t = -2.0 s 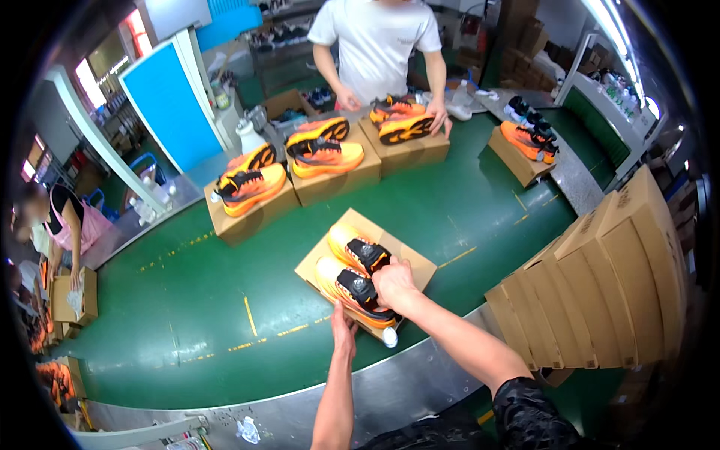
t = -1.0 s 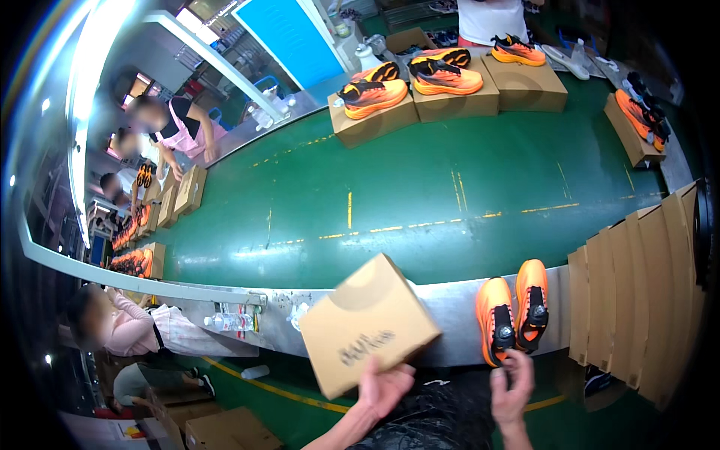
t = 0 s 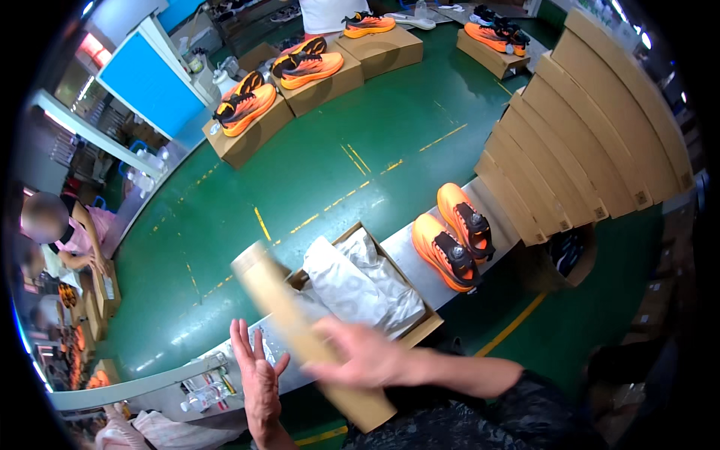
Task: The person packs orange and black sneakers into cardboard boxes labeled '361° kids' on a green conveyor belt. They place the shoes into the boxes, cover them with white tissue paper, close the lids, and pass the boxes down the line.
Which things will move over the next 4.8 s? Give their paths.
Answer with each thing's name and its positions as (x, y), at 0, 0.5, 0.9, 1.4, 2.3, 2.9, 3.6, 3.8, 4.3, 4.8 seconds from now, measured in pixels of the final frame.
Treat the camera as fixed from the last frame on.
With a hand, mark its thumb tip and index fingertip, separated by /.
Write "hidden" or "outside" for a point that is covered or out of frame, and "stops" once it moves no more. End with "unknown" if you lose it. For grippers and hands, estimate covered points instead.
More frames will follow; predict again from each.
orange and black sneaker: (446, 252) (446, 252) (446, 252) (446, 252) (349, 303) (325, 326) hidden hidden hidden hidden
361° kids cardboard shoebox: (349, 309) (312, 336) stops
white tissue paper: (358, 283) (311, 325) (345, 310) (357, 307) (305, 333) (320, 327) (384, 274) (400, 278) (376, 273) (351, 292)
left hand: (268, 352)/(237, 326) (217, 383)/(186, 375) (280, 367)/(249, 351) (381, 298)/(335, 282) (296, 386)/(262, 383) (353, 388)/(341, 372) (357, 315)/(341, 300) (352, 314)/(339, 295) (384, 293)/(387, 260) (385, 280)/(377, 255)
right hand: (310, 371)/(314, 336) (352, 317)/(358, 303) (468, 226)/(471, 222) (463, 235)/(475, 213) (373, 310)/(371, 279) (343, 337)/(344, 313) (366, 279)/(363, 265) (394, 236)/(392, 242) (361, 236)/(358, 249) (451, 311)/(484, 278)

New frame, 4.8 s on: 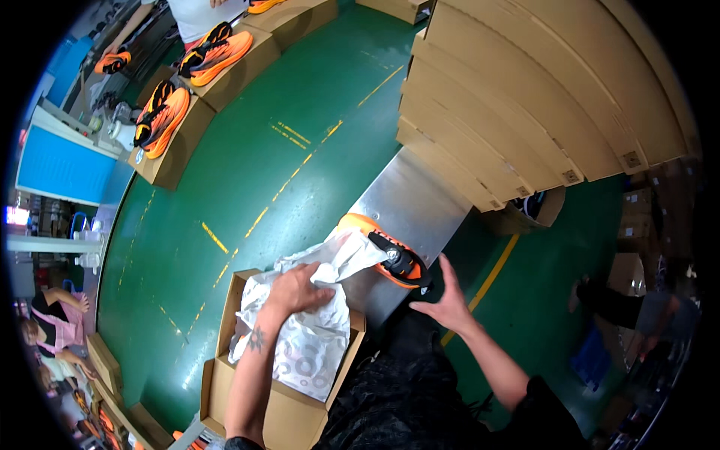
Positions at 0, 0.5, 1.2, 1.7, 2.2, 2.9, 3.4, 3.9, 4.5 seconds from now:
orange and black sneaker: (386, 251) (467, 298) (278, 358) (281, 316) (293, 308) (244, 317) hidden hidden hidden
361° kids cardboard shoebox: (285, 362) (285, 362) (285, 362) (285, 362) (285, 362) (291, 354) (282, 354) (286, 350) (261, 359)
white tissue paper: (302, 315) (296, 315) (299, 298) (299, 298) (333, 287) (290, 340) (304, 329) hidden hidden
left hand: (331, 293)/(317, 265) (322, 286)/(315, 273) (268, 374)/(265, 354) (318, 359)/(282, 349) (308, 340)/(283, 317) (275, 434)/(269, 431) (293, 417)/(236, 399) (327, 407)/(289, 407) (262, 406)/(260, 377)
right hand: (414, 303)/(442, 257) (524, 327)/(516, 262) (312, 383)/(302, 340) (319, 334)/(312, 302) (372, 297)/(375, 281) (306, 384)/(284, 377) (330, 339)/(333, 318) (257, 308)/(243, 268) (258, 340)/(271, 320)

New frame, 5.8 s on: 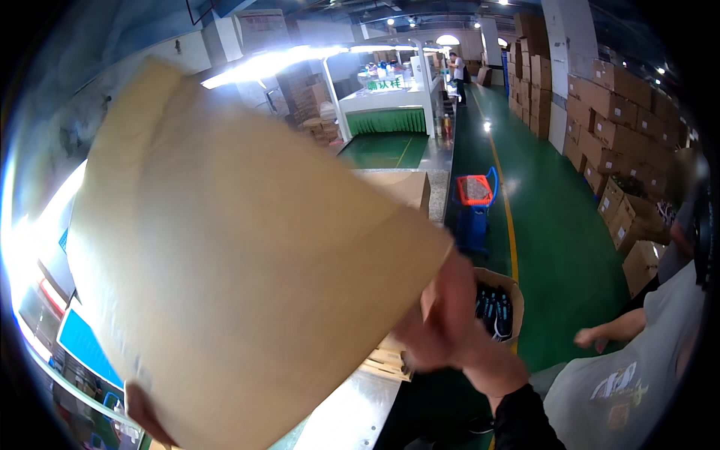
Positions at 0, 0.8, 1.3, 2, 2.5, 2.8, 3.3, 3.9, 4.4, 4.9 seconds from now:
361° kids cardboard shoebox: (248, 259) (339, 189) (243, 245) (243, 245) (243, 245) (243, 245) (243, 245) hidden hidden hidden
361° kids cardboard shoebox: (200, 434) (200, 434) (200, 434) (228, 418) (245, 435) outside (231, 449) (351, 419) (373, 396) (373, 396)
left hand: (136, 373)/(125, 361) (384, 261)/(285, 245) (337, 428)/(312, 419) outside/(230, 438) outside outside outside (341, 449)/(349, 445) outside outside/(218, 449)
right hand: (378, 378)/(389, 249) (446, 138)/(431, 131) (387, 438)/(382, 435) (241, 413)/(256, 396) (247, 412)/(258, 407) (268, 437)/(275, 423) (189, 424)/(221, 416) (327, 445)/(326, 424) (335, 420)/(332, 406) outside/(246, 448)

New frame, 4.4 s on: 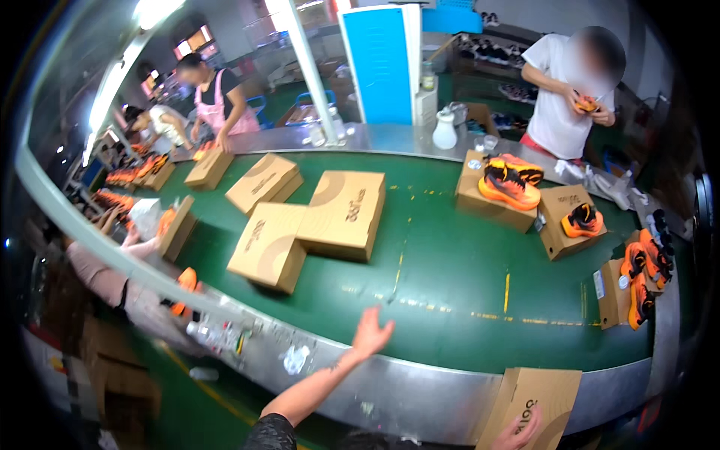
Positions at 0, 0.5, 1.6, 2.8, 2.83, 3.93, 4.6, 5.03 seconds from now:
361° kids cardboard shoebox: (343, 214) (379, 242) (506, 341) (541, 427) stops
361° kids cardboard shoebox: (270, 247) (270, 247) (270, 247) (270, 247) (287, 249) (450, 297) (570, 448) (576, 433)
left hand: (392, 324)/(377, 303) (384, 294)/(391, 263) (434, 360)/(460, 340) (317, 286)/(282, 263) (310, 282)/(278, 259) (359, 310)/(393, 307) outside/(534, 449) (494, 442)/(489, 404)
right hand: (519, 416)/(534, 406) (430, 335)/(435, 321) (574, 378)/(566, 354) (390, 444)/(387, 440) (394, 435)/(391, 431) (478, 383)/(514, 350) outside/(584, 443) outside

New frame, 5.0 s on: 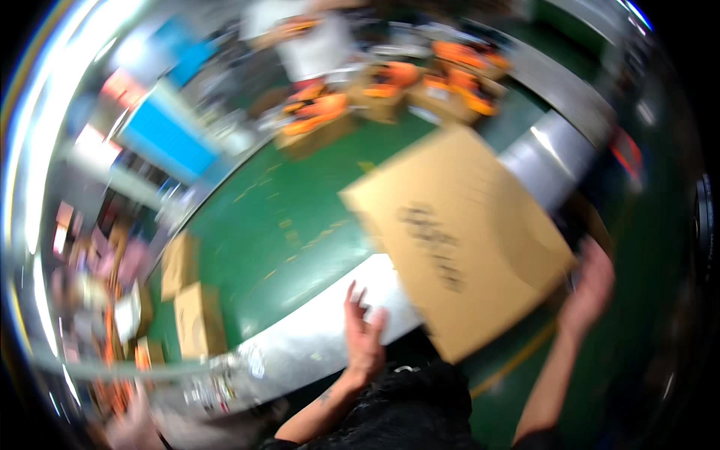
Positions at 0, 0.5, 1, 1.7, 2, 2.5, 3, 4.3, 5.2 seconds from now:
361° kids cardboard shoebox: (180, 264) (180, 264) (180, 264) (180, 264) (180, 264) (180, 264) (180, 264) (221, 239) (253, 260)
361° kids cardboard shoebox: (200, 321) (200, 321) (219, 294) (211, 257) (221, 230) (497, 229) (488, 220) (477, 208) (477, 208)
left hand: (386, 304)/(361, 278) (240, 312)/(212, 312) (264, 287)/(249, 281) (222, 284)/(237, 273) (189, 287)/(205, 264) (393, 310)/(363, 271) (451, 354)/(458, 338) (253, 272)/(242, 251) (243, 299)/(253, 292)
right hand: (596, 269)/(593, 250) (312, 346)/(308, 338) (289, 278)/(304, 268) (210, 246)/(226, 222) (266, 334)/(266, 274) (577, 277)/(588, 236) (577, 268)/(578, 242) (322, 323)/(329, 315) (258, 290)/(270, 259)

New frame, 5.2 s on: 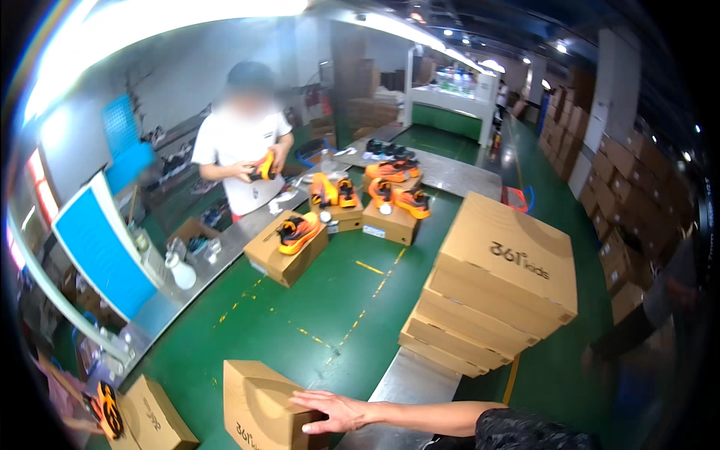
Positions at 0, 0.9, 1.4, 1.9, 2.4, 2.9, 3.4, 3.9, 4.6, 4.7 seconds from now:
361° kids cardboard shoebox: (270, 407) (534, 228) (525, 239) (518, 211) stops
361° kids cardboard shoebox: (158, 416) (158, 416) (158, 416) (325, 357) (307, 375) (298, 386) (250, 374) (167, 268) (430, 182) (428, 181)
left hand: outside/(254, 448) (519, 315)/(495, 298) (552, 327)/(531, 313) (376, 370)/(341, 359) (360, 380)/(340, 368) (282, 414)/(256, 407) (334, 390)/(330, 388) (339, 360)/(322, 345) (576, 265)/(557, 224) (566, 265)/(558, 229)
right hand: (305, 433)/(292, 399) (562, 220)/(543, 210) (538, 250)/(533, 238) (494, 399)/(490, 396) (376, 347)/(377, 355) (306, 411)/(300, 398) (297, 397)/(295, 384) (495, 436)/(520, 374) (569, 174)/(551, 163) (566, 174)/(550, 165)

